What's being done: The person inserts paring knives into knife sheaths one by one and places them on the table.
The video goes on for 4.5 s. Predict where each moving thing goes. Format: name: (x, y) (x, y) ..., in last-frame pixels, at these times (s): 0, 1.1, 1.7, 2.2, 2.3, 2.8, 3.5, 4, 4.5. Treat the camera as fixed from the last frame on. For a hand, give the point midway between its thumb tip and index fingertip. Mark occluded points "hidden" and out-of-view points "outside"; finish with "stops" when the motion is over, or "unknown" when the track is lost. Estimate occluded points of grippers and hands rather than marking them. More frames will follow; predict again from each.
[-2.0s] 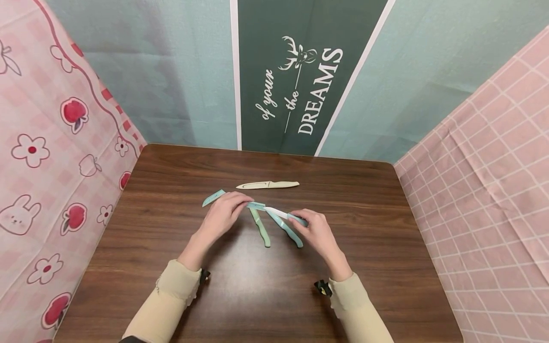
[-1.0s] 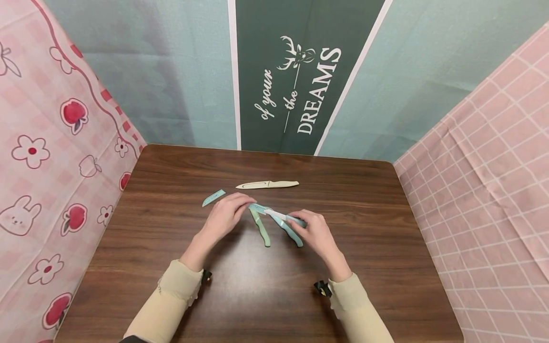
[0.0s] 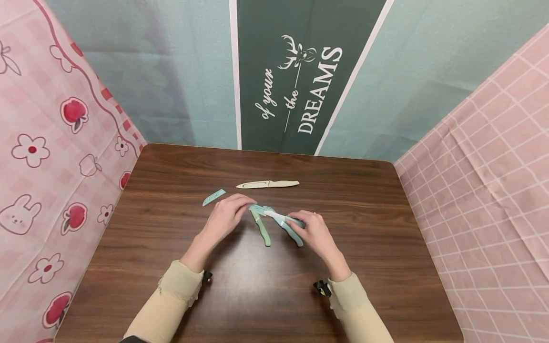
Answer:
light blue knife sheath: (256, 209) (262, 214) (260, 212) (261, 213) (261, 213) (263, 213) (265, 213) stops
left hand: (257, 205) (264, 210) (263, 213) (263, 213) (263, 213) (264, 213) (268, 214) stops

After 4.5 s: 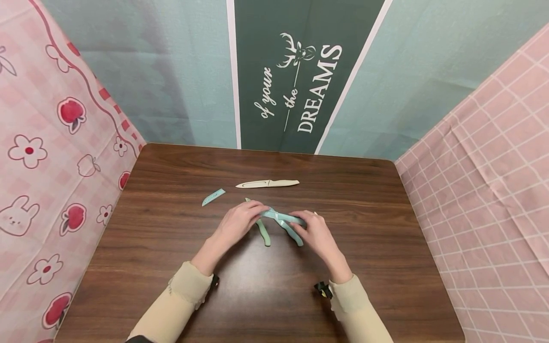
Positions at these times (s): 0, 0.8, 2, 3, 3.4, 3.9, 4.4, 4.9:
light blue paring knife: (282, 217) (286, 204) stops
light blue knife sheath: (267, 214) (272, 203) stops
left hand: (270, 214) (271, 203) (273, 194) (273, 199) (272, 198) (272, 197) (262, 195) (236, 194)
right hand: (295, 221) (306, 207) (308, 199) (306, 203) (307, 202) (306, 203) (306, 203) (297, 200)

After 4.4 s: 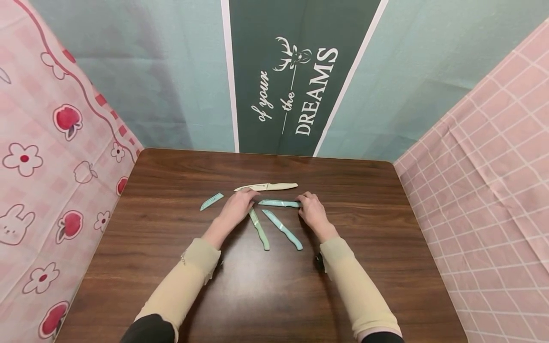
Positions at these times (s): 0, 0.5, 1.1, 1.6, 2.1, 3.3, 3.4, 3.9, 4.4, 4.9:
teal knife sheath: (212, 200) (212, 200) (212, 200) (212, 200) (212, 201) (217, 216) (218, 216) (228, 215) (245, 215) (248, 215)
left hand: (260, 199) (234, 197) (211, 200) (210, 201) (210, 203) (216, 217) (217, 217) (227, 217) (245, 217) (246, 217)
right hand: (305, 206) (296, 203) (252, 213) (228, 215) (225, 209) (228, 213) (229, 214) (238, 214) (255, 214) (272, 216)

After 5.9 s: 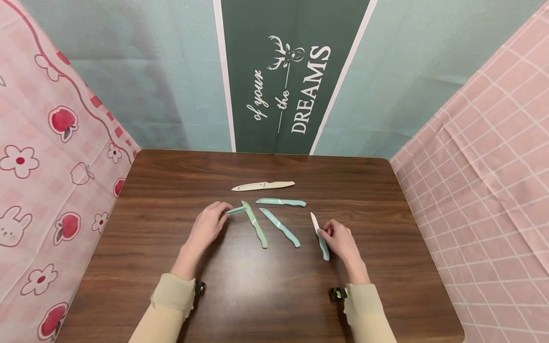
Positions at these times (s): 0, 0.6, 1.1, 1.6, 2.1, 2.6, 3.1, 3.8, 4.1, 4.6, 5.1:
teal knife sheath: (235, 211) (233, 212) (234, 214) (234, 213) (238, 209) (243, 208) (247, 208) (256, 209) stops
teal-handled paring knife: (320, 235) (319, 235) (320, 234) (320, 233) (322, 225) (318, 221) (309, 218) (294, 219) stops
left hand: (234, 214) (232, 216) (234, 217) (234, 216) (236, 211) (241, 209) (246, 208) (255, 208) stops
right hand: (329, 232) (328, 241) (329, 242) (330, 240) (331, 229) (326, 224) (316, 222) (302, 223) (300, 223) stops

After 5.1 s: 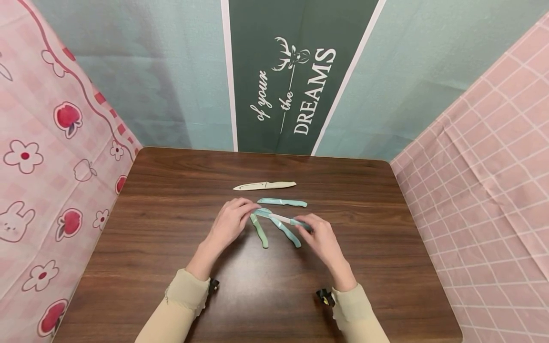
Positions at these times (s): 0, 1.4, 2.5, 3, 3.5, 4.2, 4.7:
teal knife sheath: (261, 212) (265, 217) (265, 217) (266, 217) (269, 218) (274, 219) (277, 221)
left hand: (261, 210) (265, 214) (267, 218) (266, 217) (269, 218) (273, 218) (276, 220)

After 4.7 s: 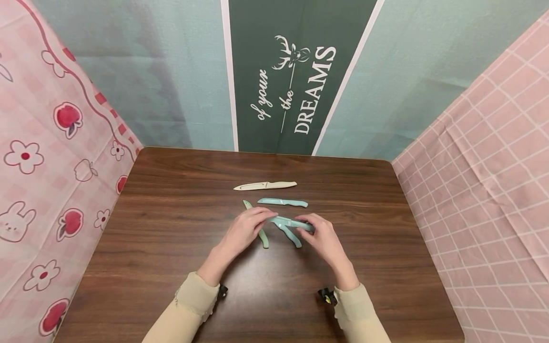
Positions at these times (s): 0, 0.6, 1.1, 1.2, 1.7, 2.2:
teal knife sheath: (278, 220) (294, 218) (303, 219) stops
teal-handled paring knife: (293, 224) (309, 219) (316, 219) stops
left hand: (276, 219) (292, 218) (300, 218) stops
right hand: (302, 226) (322, 221) (328, 221) stops

